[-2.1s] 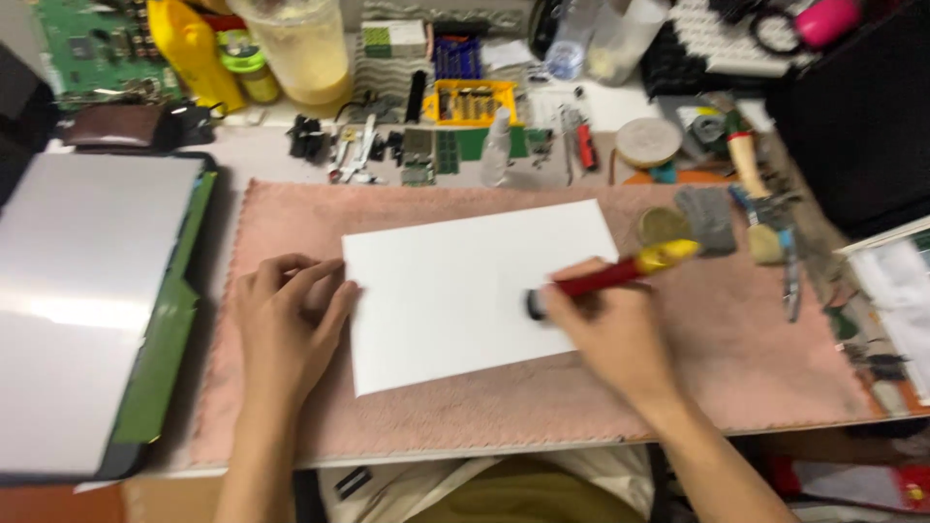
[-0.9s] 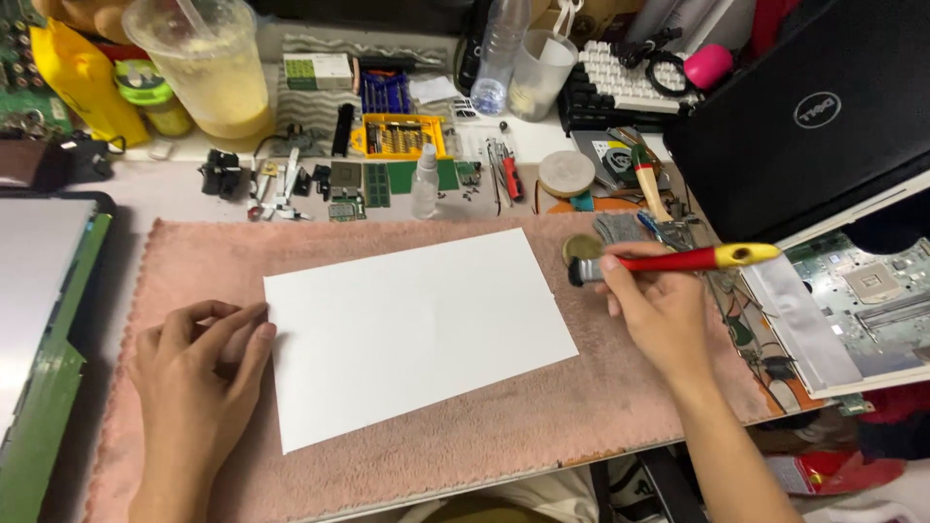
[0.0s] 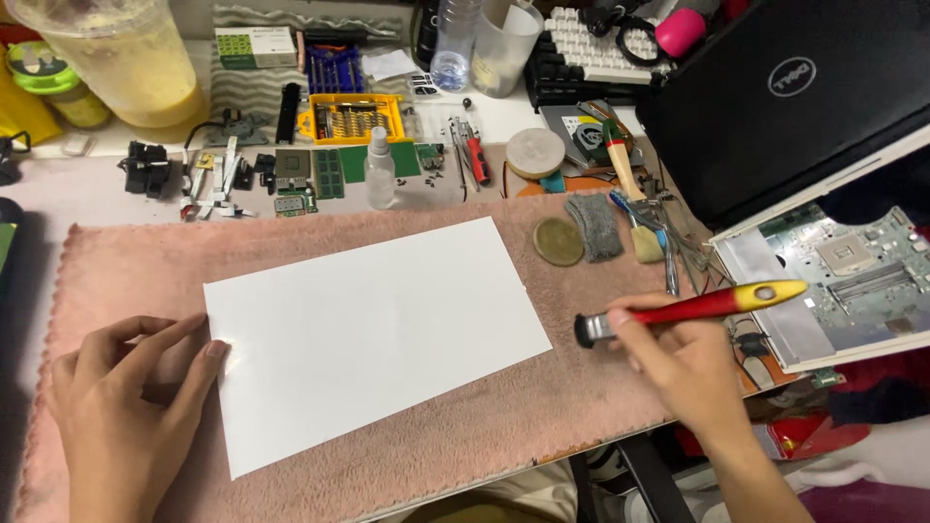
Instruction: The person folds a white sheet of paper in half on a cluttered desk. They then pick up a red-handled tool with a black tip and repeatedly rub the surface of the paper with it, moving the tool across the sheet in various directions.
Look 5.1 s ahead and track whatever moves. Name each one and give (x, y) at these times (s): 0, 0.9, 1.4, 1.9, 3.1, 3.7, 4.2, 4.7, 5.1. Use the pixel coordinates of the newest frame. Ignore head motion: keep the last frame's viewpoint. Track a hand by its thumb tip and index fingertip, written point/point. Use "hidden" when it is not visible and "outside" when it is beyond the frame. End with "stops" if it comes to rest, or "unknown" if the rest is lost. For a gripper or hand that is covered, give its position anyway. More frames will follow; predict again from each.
red and yellow handled brush: (689, 309) (623, 317) (624, 323) (616, 309) (663, 307) (681, 334) (668, 338) (673, 320) (635, 333)
left hand: (216, 351)/(196, 322) (433, 394)/(421, 395) (591, 435)/(577, 389) (603, 452)/(584, 392) (603, 385)/(594, 382) (580, 332)/(566, 307) (550, 316)/(562, 327) (526, 300)/(557, 301) (535, 43)/(534, 63)
right hand: (612, 328)/(601, 318) (629, 301)/(604, 310) (575, 336)/(570, 326) (565, 300)/(562, 294) (642, 301)/(616, 289) (621, 318)/(621, 294) (615, 318)/(606, 297) (636, 295)/(620, 282) (588, 306)/(579, 298)

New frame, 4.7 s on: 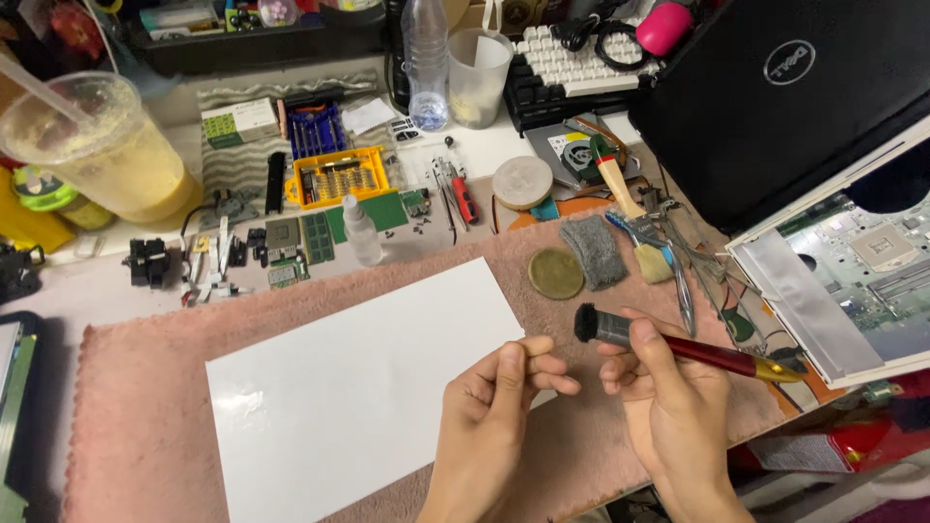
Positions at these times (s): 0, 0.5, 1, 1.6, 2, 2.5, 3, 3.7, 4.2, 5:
red and yellow handled brush: (683, 349) (652, 356) (641, 327) (625, 290) (605, 282) (610, 298) (488, 304) (207, 364) (201, 376) (224, 373)
white rectangular sheet: (369, 398) (369, 398) (369, 398) (369, 398) (390, 380) (393, 386) (373, 421) (382, 416) stops
left hand: (516, 349)/(553, 343) (499, 78)/(503, 97) (506, 19)/(511, 17) (227, 328)/(252, 280) (205, 459)/(220, 428) (191, 460)/(188, 421) outside/(191, 469) (131, 468)/(143, 468) (138, 470)/(149, 473) (148, 467)/(160, 467)
right hand: (639, 326)/(623, 311) (598, 332)/(589, 323) unknown

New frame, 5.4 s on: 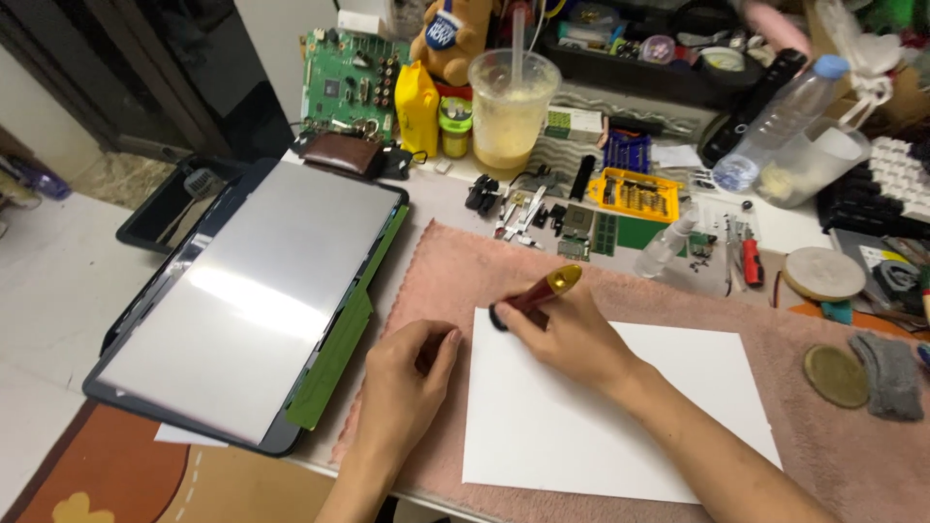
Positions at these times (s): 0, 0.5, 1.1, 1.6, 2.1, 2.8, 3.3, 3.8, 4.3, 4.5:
red and yellow handled brush: (535, 296) (549, 295) (559, 284) (572, 297) (591, 287) (676, 276) (606, 283) (622, 295) (639, 284) (636, 297)
left hand: (455, 337)/(459, 336) (454, 336)/(460, 333) (476, 351)/(476, 336) (475, 365)/(474, 336) (472, 361)/(475, 332) (475, 351)/(481, 338) (473, 355)/(475, 339) (472, 356)/(476, 346) stops
right hand: (501, 309)/(501, 316) (518, 312)/(520, 327) (537, 301)/(542, 321) (541, 312)/(559, 340) (569, 305)/(585, 330) (629, 290)/(623, 293) (575, 298)/(568, 307) (589, 309)/(583, 321) (609, 300)/(622, 333) (601, 308)/(595, 317)

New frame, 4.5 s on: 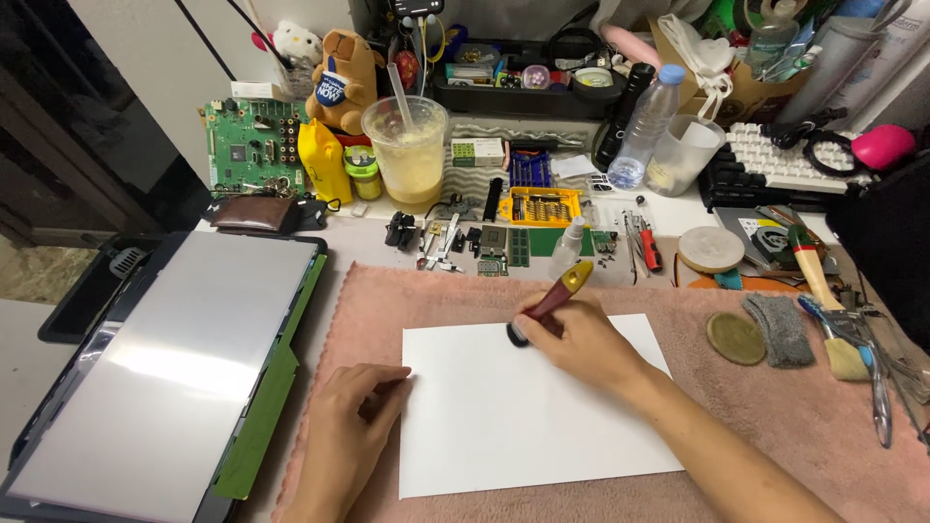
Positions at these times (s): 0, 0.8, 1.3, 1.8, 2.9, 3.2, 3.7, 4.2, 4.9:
red and yellow handled brush: (551, 302) (573, 295) (576, 284) (601, 296) (631, 296) (627, 295) (642, 285) (651, 291) (671, 290)
right hand: (522, 318)/(519, 327) (546, 314)/(549, 334) (557, 302)/(562, 322) (567, 314)/(564, 330) (597, 320)/(593, 334) (595, 316)/(587, 318) (613, 313)/(606, 317) (620, 307)/(611, 309) (642, 306)/(637, 309)

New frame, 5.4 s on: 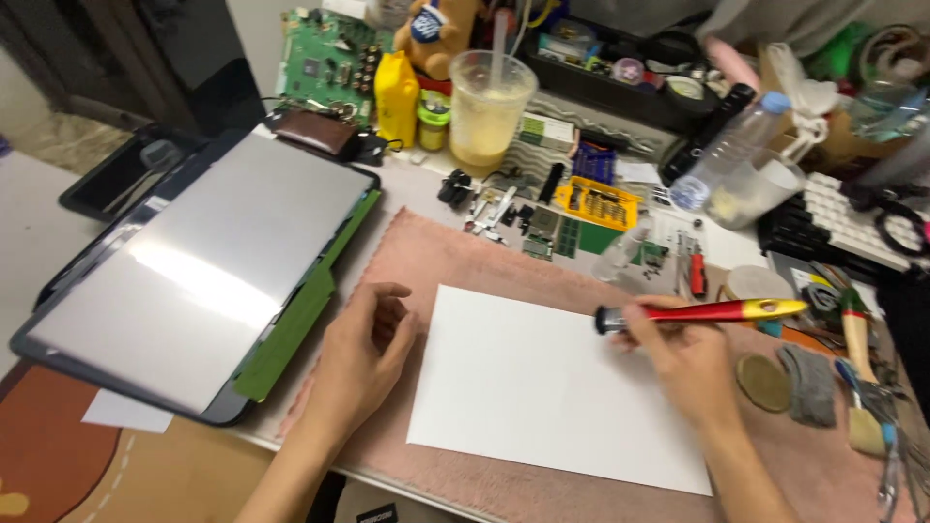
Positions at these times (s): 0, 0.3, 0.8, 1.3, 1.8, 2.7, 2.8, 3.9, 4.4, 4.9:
red and yellow handled brush: (699, 312) (553, 324) (517, 301) (521, 298) (542, 296) (526, 319) (539, 308) (553, 311) (563, 301) (566, 308)
left hand: (414, 319)/(408, 295) (401, 318)/(406, 283) (391, 312)/(408, 284) (393, 314)/(412, 288) (396, 315)/(413, 287) (409, 320)/(419, 289) (412, 322)/(422, 293) (424, 329)/(428, 310) stops
right hand: (630, 316)/(629, 307) (493, 314)/(507, 301) (456, 313)/(452, 306) (464, 321)/(464, 298) (486, 312)/(483, 291) (467, 337)/(459, 326) (479, 328)/(471, 317) (502, 323)/(504, 327) (521, 311)/(523, 316) (521, 313)/(524, 314)

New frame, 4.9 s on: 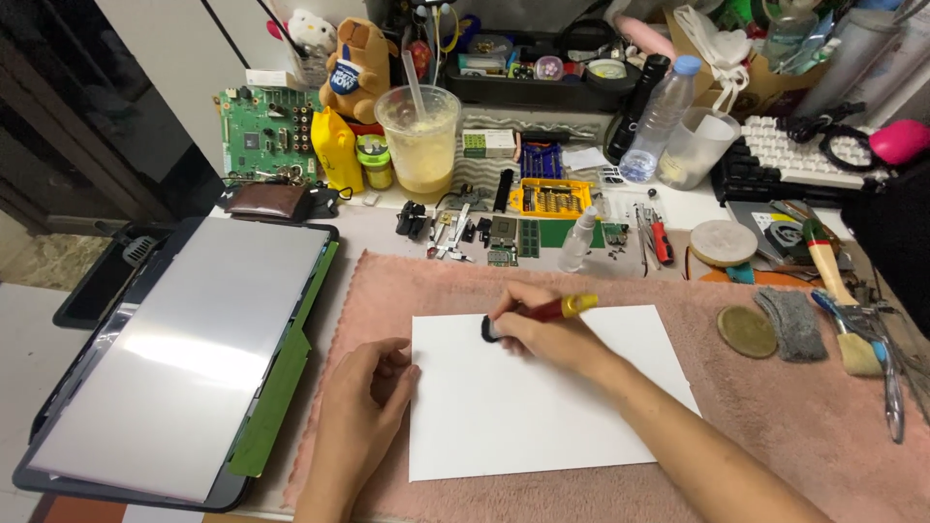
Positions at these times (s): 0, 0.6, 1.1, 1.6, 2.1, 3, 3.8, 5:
red and yellow handled brush: (539, 314) (586, 314) (617, 302) (623, 318) (664, 318) (724, 301) (629, 322) (505, 344)
left hand: (412, 373)/(408, 346) (414, 373)/(409, 348) (413, 374)/(408, 348) (413, 375)/(408, 349) (415, 375)/(408, 350) (415, 375)/(407, 349) (398, 364)/(407, 350) (390, 362)/(399, 341)
right hand: (498, 328)/(501, 329) (534, 337)/(536, 331) (561, 324)/(565, 322) (566, 332)/(570, 330) (601, 337)/(609, 338) (654, 324)/(668, 328) (564, 331)/(561, 312) (459, 371)/(449, 364)

